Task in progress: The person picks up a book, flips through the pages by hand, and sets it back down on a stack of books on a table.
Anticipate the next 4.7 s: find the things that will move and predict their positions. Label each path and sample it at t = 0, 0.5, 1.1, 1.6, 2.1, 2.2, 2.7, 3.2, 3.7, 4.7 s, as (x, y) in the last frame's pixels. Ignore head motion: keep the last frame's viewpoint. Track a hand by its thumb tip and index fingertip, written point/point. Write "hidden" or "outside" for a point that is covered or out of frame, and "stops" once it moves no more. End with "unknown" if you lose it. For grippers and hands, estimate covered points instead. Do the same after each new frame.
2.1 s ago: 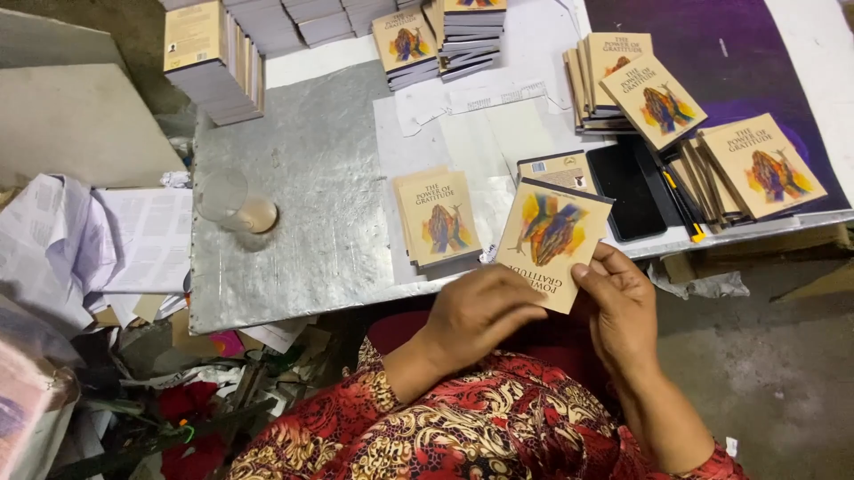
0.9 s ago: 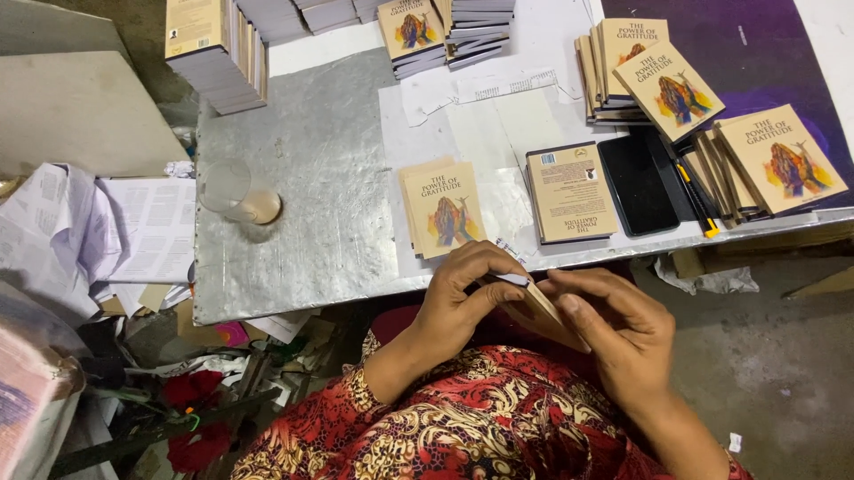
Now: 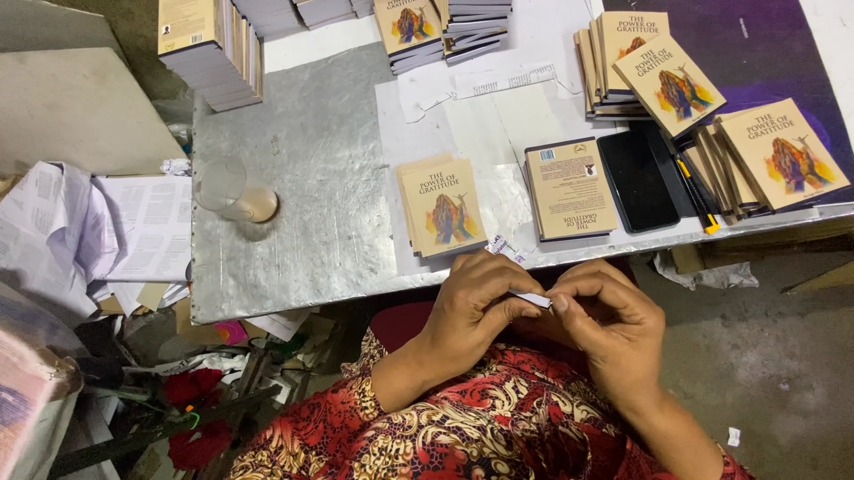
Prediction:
small tan paperback book: (536, 307) (534, 304) (533, 269) (549, 244) (534, 264) (526, 266) (517, 280) (517, 285) (513, 286) (510, 287)
left hand: (539, 307)/(542, 301) (536, 304)/(539, 298) (483, 251)/(479, 239) (495, 264)/(487, 242) (494, 271)/(497, 237) (489, 273)/(493, 242) (487, 259)/(509, 244) (477, 249)/(511, 234) (474, 248)/(505, 259) (475, 249)/(499, 262)
right hand: (554, 295)/(552, 302) (547, 300)/(546, 298) (594, 322)/(581, 313) (532, 277)/(538, 261) (563, 290)/(554, 259) (569, 295)/(562, 262) (539, 312)/(540, 287) (536, 314)/(533, 302) stops

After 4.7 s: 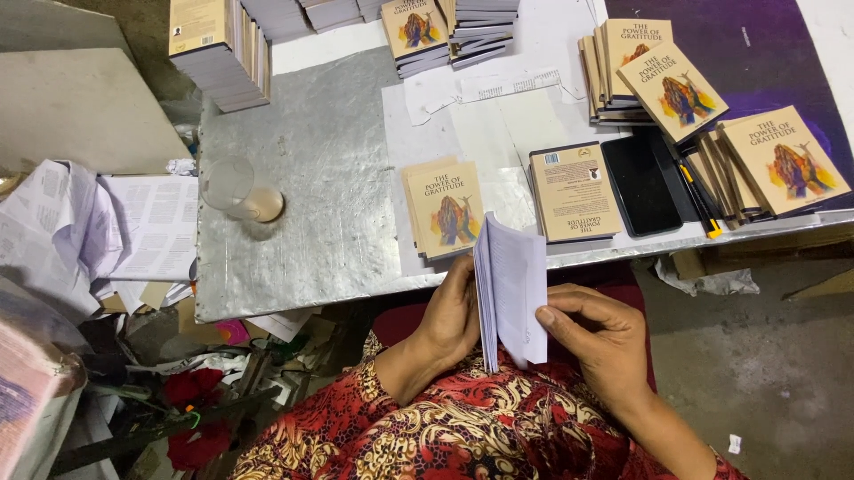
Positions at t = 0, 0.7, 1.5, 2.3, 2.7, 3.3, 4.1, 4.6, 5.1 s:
left hand: (476, 253)/(501, 266) (475, 254)/(501, 267) (477, 257)/(502, 259) (475, 259)/(502, 261) (476, 259)/(503, 268) (535, 310)/(498, 222) (527, 311)/(508, 232) stops

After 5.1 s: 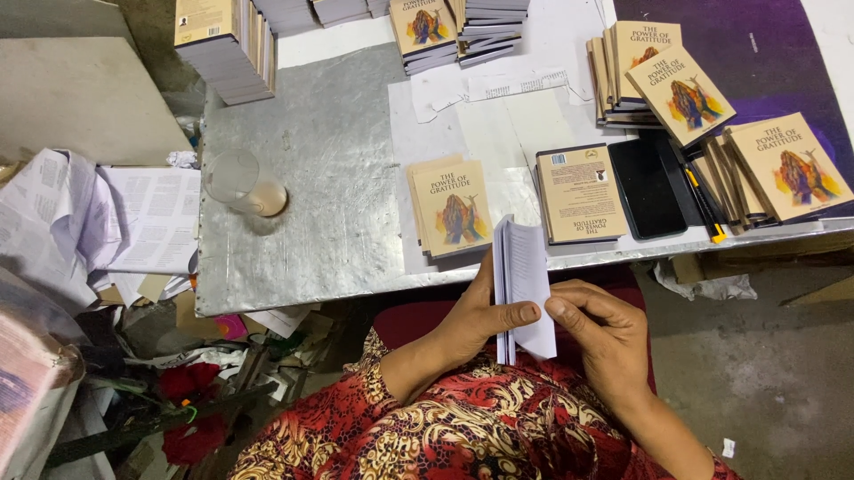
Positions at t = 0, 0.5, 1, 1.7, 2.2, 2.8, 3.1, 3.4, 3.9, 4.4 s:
left hand: (535, 307)/(517, 230) (537, 306)/(516, 232) (536, 307)/(520, 236) (537, 306)/(521, 237) (535, 304)/(524, 242) (531, 303)/(532, 259) stops
right hand: (550, 305)/(541, 299) (552, 304)/(541, 300) (552, 304)/(541, 301) (553, 305)/(541, 299) (552, 303)/(544, 302) (565, 297)/(558, 303) stops

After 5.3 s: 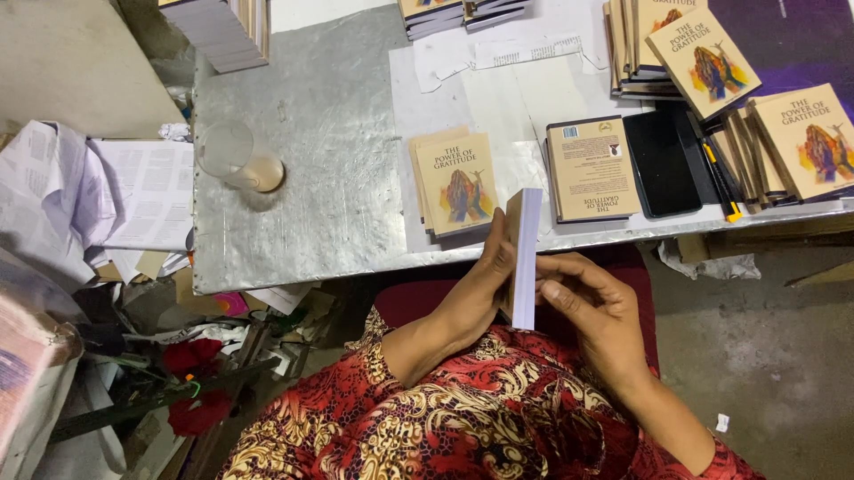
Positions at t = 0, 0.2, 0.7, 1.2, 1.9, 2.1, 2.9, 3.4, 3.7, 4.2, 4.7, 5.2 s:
small tan paperback book: (522, 259) (526, 251) (550, 243) (458, 194) (449, 187) stops
small tan paperback book: (594, 169) (594, 169) (594, 169) (594, 169) (577, 192) (612, 200) (551, 241) (531, 258) (521, 268) (523, 271) stops
left hand: (514, 238)/(500, 205) (525, 241)/(503, 208) (543, 283)/(504, 213) (439, 228)/(408, 166) (555, 235)/(555, 207) (545, 231)/(556, 226) (501, 245)/(517, 226) (491, 239)/(503, 222) (474, 229)/(502, 206) (472, 227)/(511, 213) (471, 224)/(522, 223) (473, 223)/(524, 215)
right hand: (542, 283)/(534, 261) (540, 287)/(544, 254) (577, 268)/(576, 238) (610, 238)/(622, 207) (586, 245)/(597, 220) (603, 240)/(587, 233) (606, 265)/(591, 248) (566, 290)/(565, 268) (552, 299)/(545, 281) stops

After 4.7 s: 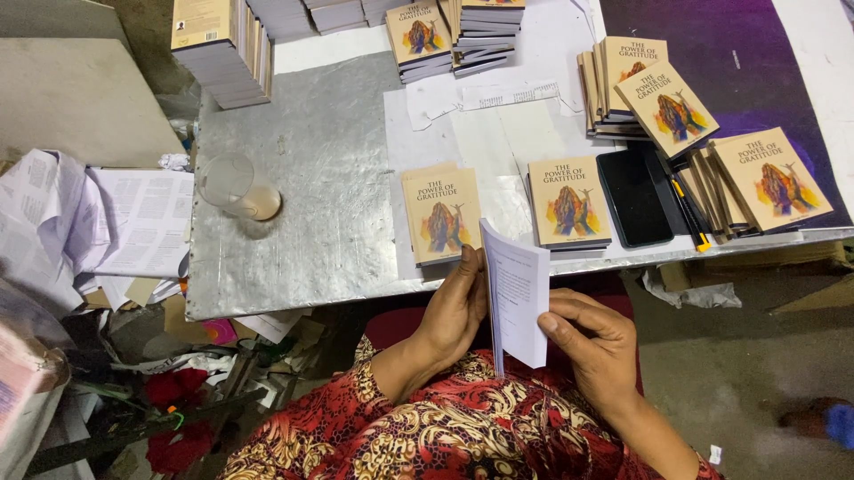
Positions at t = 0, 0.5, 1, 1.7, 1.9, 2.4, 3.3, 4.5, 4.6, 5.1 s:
left hand: (464, 251)/(511, 250) (466, 249)/(512, 242) (466, 250)/(509, 242) (466, 253)/(512, 251) (490, 301)/(485, 224) (541, 337)/(488, 224) (541, 331)/(494, 224) stops

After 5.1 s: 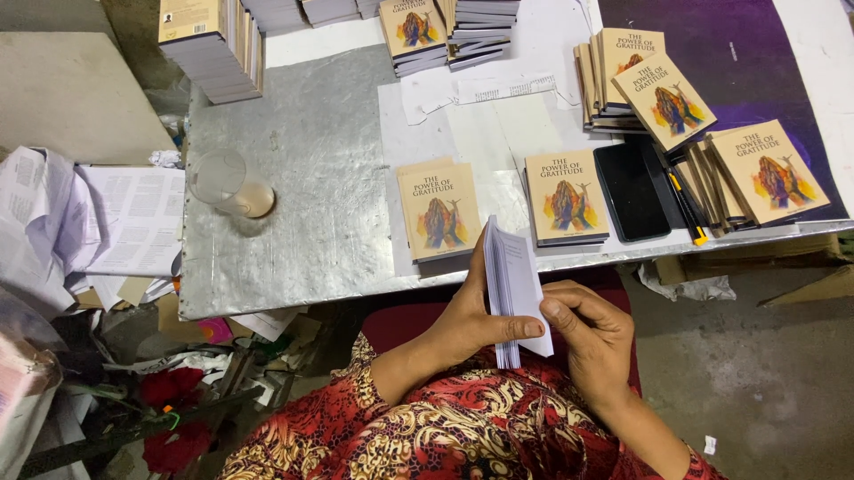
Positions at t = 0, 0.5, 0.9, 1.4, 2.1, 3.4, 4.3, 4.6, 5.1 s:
small tan paperback book: (515, 291) (515, 291) (515, 292) (515, 291) (514, 291) (517, 293) (510, 299) (513, 298) (539, 288)
left hand: (538, 328)/(493, 221) (538, 327)/(492, 222) (538, 327)/(493, 223) (537, 327)/(492, 221) (537, 326)/(493, 220) (539, 324)/(496, 223) (494, 275)/(493, 224) (504, 275)/(496, 224) (550, 308)/(525, 240)
right hand: (544, 304)/(536, 303) (543, 304)/(535, 303) (543, 303)/(534, 304) (546, 302)/(543, 312) (545, 302)/(542, 310) (547, 303)/(543, 314) (522, 313)/(525, 278) (522, 315)/(528, 275) (558, 288)/(553, 258)

